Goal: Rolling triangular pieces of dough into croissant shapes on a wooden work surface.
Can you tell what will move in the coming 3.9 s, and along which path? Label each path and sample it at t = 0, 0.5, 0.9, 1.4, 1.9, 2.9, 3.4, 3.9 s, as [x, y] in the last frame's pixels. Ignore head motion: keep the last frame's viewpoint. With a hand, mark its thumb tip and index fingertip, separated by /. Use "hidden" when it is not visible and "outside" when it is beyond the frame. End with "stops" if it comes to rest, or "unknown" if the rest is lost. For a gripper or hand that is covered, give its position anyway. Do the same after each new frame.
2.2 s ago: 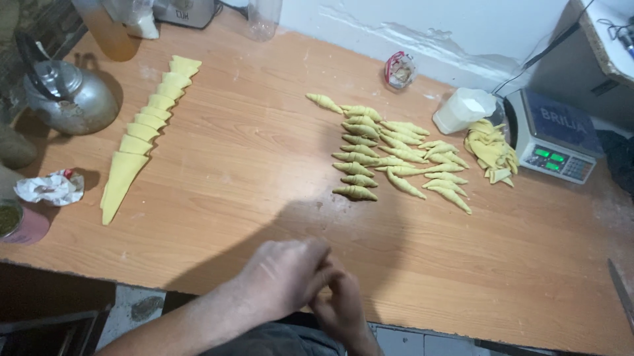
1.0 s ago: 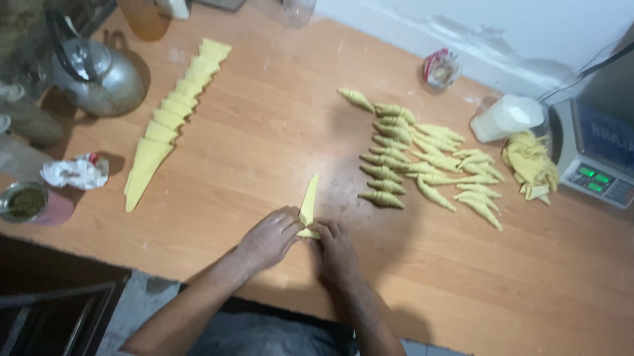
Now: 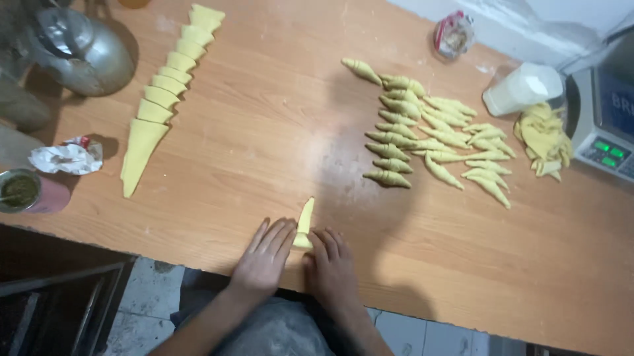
yellow dough piece: [303, 231] [309, 236] [305, 245] [305, 255] [323, 198] [357, 88] stops
yellow dough piece: [141, 148] [141, 148] [141, 148] [141, 148] [141, 148] [165, 115] [252, 228] [273, 255]
left hand: [286, 265]/[297, 239] [303, 247]/[304, 215] [302, 268]/[301, 229] [297, 266]/[299, 244] [349, 213]/[339, 178] [159, 129]/[152, 115] [258, 223]/[246, 211] [271, 174]/[245, 193]
right hand: [308, 264]/[312, 244] [310, 247]/[319, 223] [294, 268]/[312, 233] [308, 261]/[314, 241] [351, 213]/[364, 213] [306, 157]/[307, 141] [249, 242]/[261, 236] [315, 315]/[312, 313]

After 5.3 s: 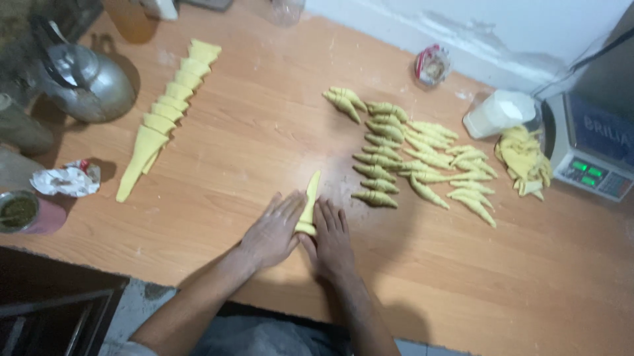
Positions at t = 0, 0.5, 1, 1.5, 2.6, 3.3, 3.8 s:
yellow dough piece: [308, 212] [305, 227] [301, 235] [301, 228] [298, 254] [332, 212] [356, 122]
left hand: [302, 236]/[302, 202] [296, 271]/[296, 235] [294, 258]/[298, 241] [296, 242]/[297, 201] [291, 261]/[299, 239] [346, 197]/[334, 171] [340, 123]/[347, 111]
right hand: [300, 236]/[318, 205] [290, 281]/[308, 243] [308, 253]/[312, 240] [295, 232]/[320, 200] [299, 267]/[307, 250] [354, 242]/[362, 245] [359, 227]/[366, 228]

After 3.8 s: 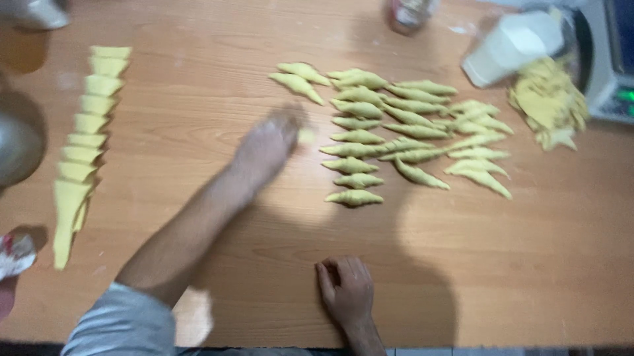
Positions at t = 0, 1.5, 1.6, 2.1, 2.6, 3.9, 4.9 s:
yellow dough piece: [303, 135] [222, 226] stops
yellow dough piece: [68, 210] [153, 299] [189, 305] [223, 293] [271, 312] [269, 264] [263, 259]
left hand: [284, 140]/[292, 122] [110, 353]/[125, 309] [145, 352]/[150, 326] [171, 263]/[169, 290] outside/[245, 351] [237, 319]/[245, 292] [240, 339]/[231, 298]
right hand: [319, 266]/[327, 266] [178, 347]/[190, 311] [163, 354]/[175, 329] outside [255, 355]/[262, 318] [264, 316]/[258, 300] [237, 339]/[250, 296]

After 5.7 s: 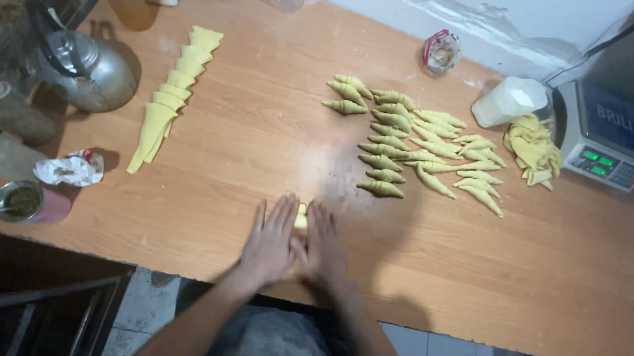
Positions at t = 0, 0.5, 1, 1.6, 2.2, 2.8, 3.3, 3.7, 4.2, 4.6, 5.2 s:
yellow dough piece: [300, 220] [297, 235] [310, 212] [302, 176] [353, 134] stops
yellow dough piece: [153, 129] [153, 129] [153, 129] [153, 129] [175, 111] [260, 221] [298, 252] [347, 251] [316, 197] [317, 208] [316, 228]
left hand: [299, 242]/[294, 203] [291, 240]/[296, 221] [354, 210]/[333, 177] [232, 134]/[225, 123] [178, 117]/[176, 100] [264, 213]/[254, 208] [314, 212]/[300, 200] [362, 279]/[347, 237] [305, 227]/[311, 223] [314, 241]/[309, 206] [300, 274]/[305, 242]
right hand: [292, 241]/[312, 206] [303, 246]/[310, 237] [354, 220]/[364, 228] [325, 176]/[323, 156] [301, 206]/[303, 195] [238, 242]/[243, 222] [340, 318]/[333, 320] [343, 262]/[351, 228] [330, 235]/[328, 226] [310, 239]/[324, 208] [309, 274]/[321, 244]

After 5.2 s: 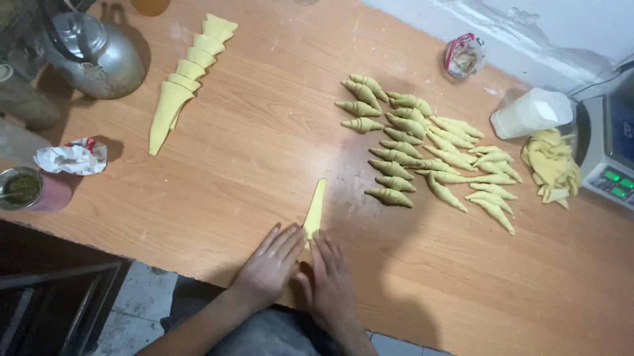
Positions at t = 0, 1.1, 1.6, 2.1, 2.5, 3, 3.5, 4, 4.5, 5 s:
yellow dough piece: [313, 218] [308, 223] [308, 236] [306, 242] [305, 239] [321, 187] [350, 130] [356, 128] stops
yellow dough piece: [168, 109] [168, 109] [168, 109] [168, 109] [168, 109] [168, 109] [168, 109] [171, 85] [176, 92] [260, 235]
left hand: [294, 264]/[301, 232] [303, 232]/[305, 195] [302, 266]/[301, 226] [299, 248]/[303, 232] [316, 288]/[326, 254] [346, 135]/[348, 124] [182, 108]/[171, 97] [167, 75]/[164, 45] [179, 82]/[169, 61] [241, 219]/[248, 205]
right hand: [303, 265]/[317, 235] [305, 234]/[323, 203] [298, 268]/[314, 234] [312, 255]/[316, 239] [316, 209]/[338, 196] [347, 249]/[359, 245] [361, 136]/[366, 116] [301, 197]/[302, 180] [305, 206]/[306, 190] [251, 228]/[249, 211]

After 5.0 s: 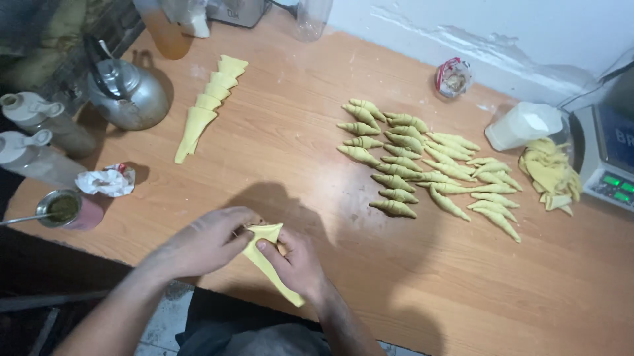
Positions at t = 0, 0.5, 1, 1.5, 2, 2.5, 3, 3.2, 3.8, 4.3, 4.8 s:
yellow dough piece: [267, 255] [290, 256] [346, 284] [314, 217] [315, 224] [316, 234] [316, 256] [312, 251] [317, 256] [317, 255] [309, 264]
left hand: [250, 236]/[256, 223] [283, 201]/[275, 223] [356, 315]/[352, 284] [298, 249]/[305, 245] [307, 242]/[310, 201] [306, 283]/[308, 255] [306, 271]/[311, 257] [298, 280]/[305, 256] [306, 269]/[312, 251] [310, 265]/[309, 230] [314, 310]/[326, 284]
right hand: [259, 245]/[257, 230] [312, 309]/[310, 320] [339, 296]/[350, 262] [329, 258]/[324, 249] [309, 241]/[329, 206] [308, 288]/[316, 257] [320, 277]/[321, 262] [305, 291]/[317, 259] [322, 267]/[325, 251] [314, 269]/[324, 243] [318, 240]/[334, 227]

